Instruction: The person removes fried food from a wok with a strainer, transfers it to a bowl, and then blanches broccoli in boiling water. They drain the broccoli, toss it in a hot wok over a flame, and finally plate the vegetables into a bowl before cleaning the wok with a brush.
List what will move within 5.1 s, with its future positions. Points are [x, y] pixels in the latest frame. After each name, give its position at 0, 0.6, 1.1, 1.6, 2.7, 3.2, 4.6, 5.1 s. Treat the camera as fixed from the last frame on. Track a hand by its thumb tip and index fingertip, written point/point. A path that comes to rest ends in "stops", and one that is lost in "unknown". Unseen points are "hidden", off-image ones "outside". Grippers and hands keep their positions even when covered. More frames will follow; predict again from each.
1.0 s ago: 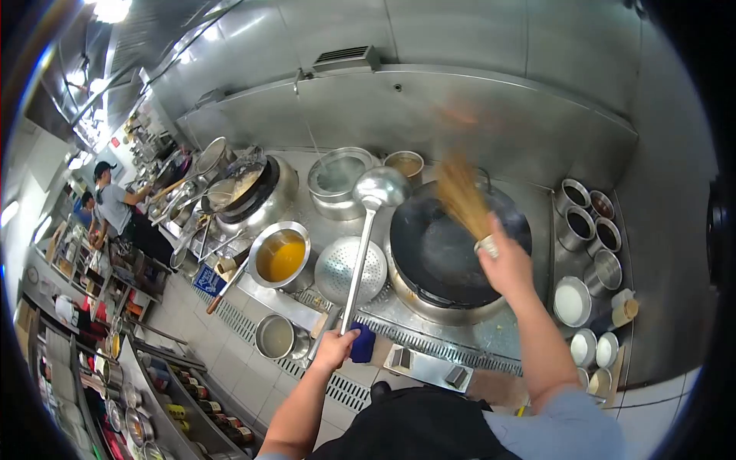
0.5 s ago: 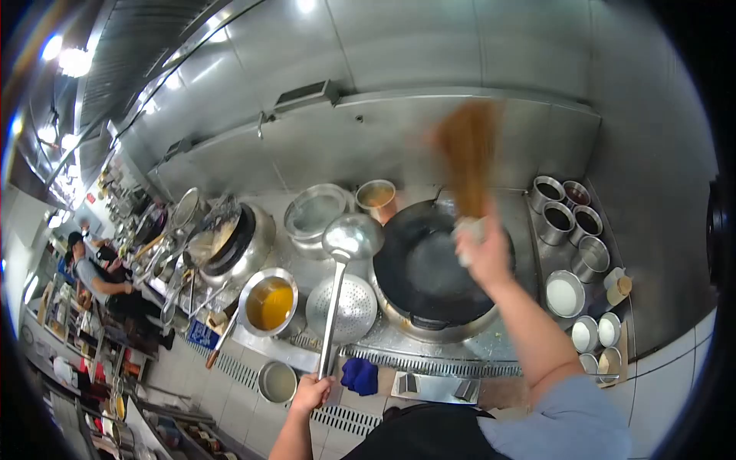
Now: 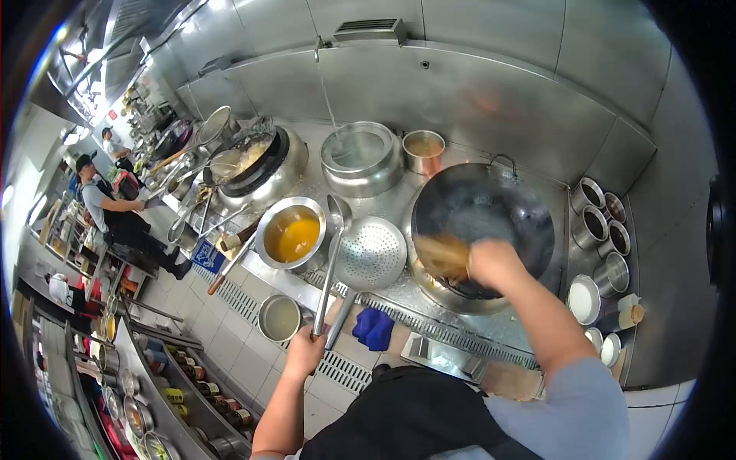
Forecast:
bamboo wok brush: [451, 259] [455, 217] [466, 245] [480, 255] [542, 287] [579, 318] [577, 123] [447, 246]
long steel ladle: [335, 251] [362, 285] [362, 270] stops
black wok: [483, 230] [483, 230] [483, 230] [483, 230] [488, 242] [491, 262] [485, 237] [481, 230]
left hand: [326, 334]/[320, 337] [331, 354]/[314, 334] [357, 336]/[336, 321] [345, 336]/[317, 315] [483, 314]/[469, 312] [493, 334]/[474, 334] [492, 320]/[483, 308] [484, 307]/[477, 301]
right hand: [477, 259]/[482, 259] [473, 230]/[474, 232] [485, 256]/[488, 253] [496, 266]/[498, 266] [565, 306]/[561, 279] [596, 355]/[597, 324] [577, 168]/[590, 140] [468, 255]/[465, 240]

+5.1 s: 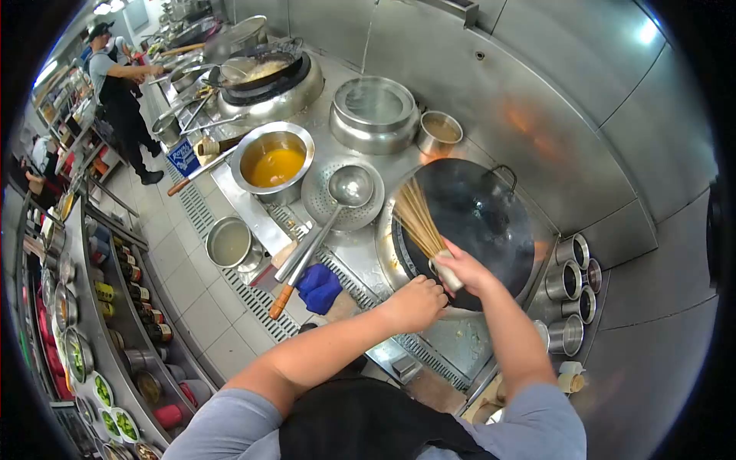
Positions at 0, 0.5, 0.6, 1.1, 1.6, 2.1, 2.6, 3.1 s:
bamboo wok brush: [427, 233] [431, 241] [469, 268] [480, 296] hidden hidden hidden hidden
black wok: [469, 233] [453, 235] [451, 241] [432, 251] stops
left hand: [442, 312]/[437, 303] [436, 313]/[438, 307] [430, 322]/[439, 309] [430, 332]/[448, 308] [392, 384]/[403, 361] [205, 444]/[202, 431] outside outside
right hand: [445, 253]/[447, 236] [445, 264]/[443, 247] [492, 276]/[487, 257] [481, 295]/[475, 276] [440, 382]/[443, 363] [347, 397]/[346, 374] [260, 418]/[251, 399] [292, 414]/[289, 395]

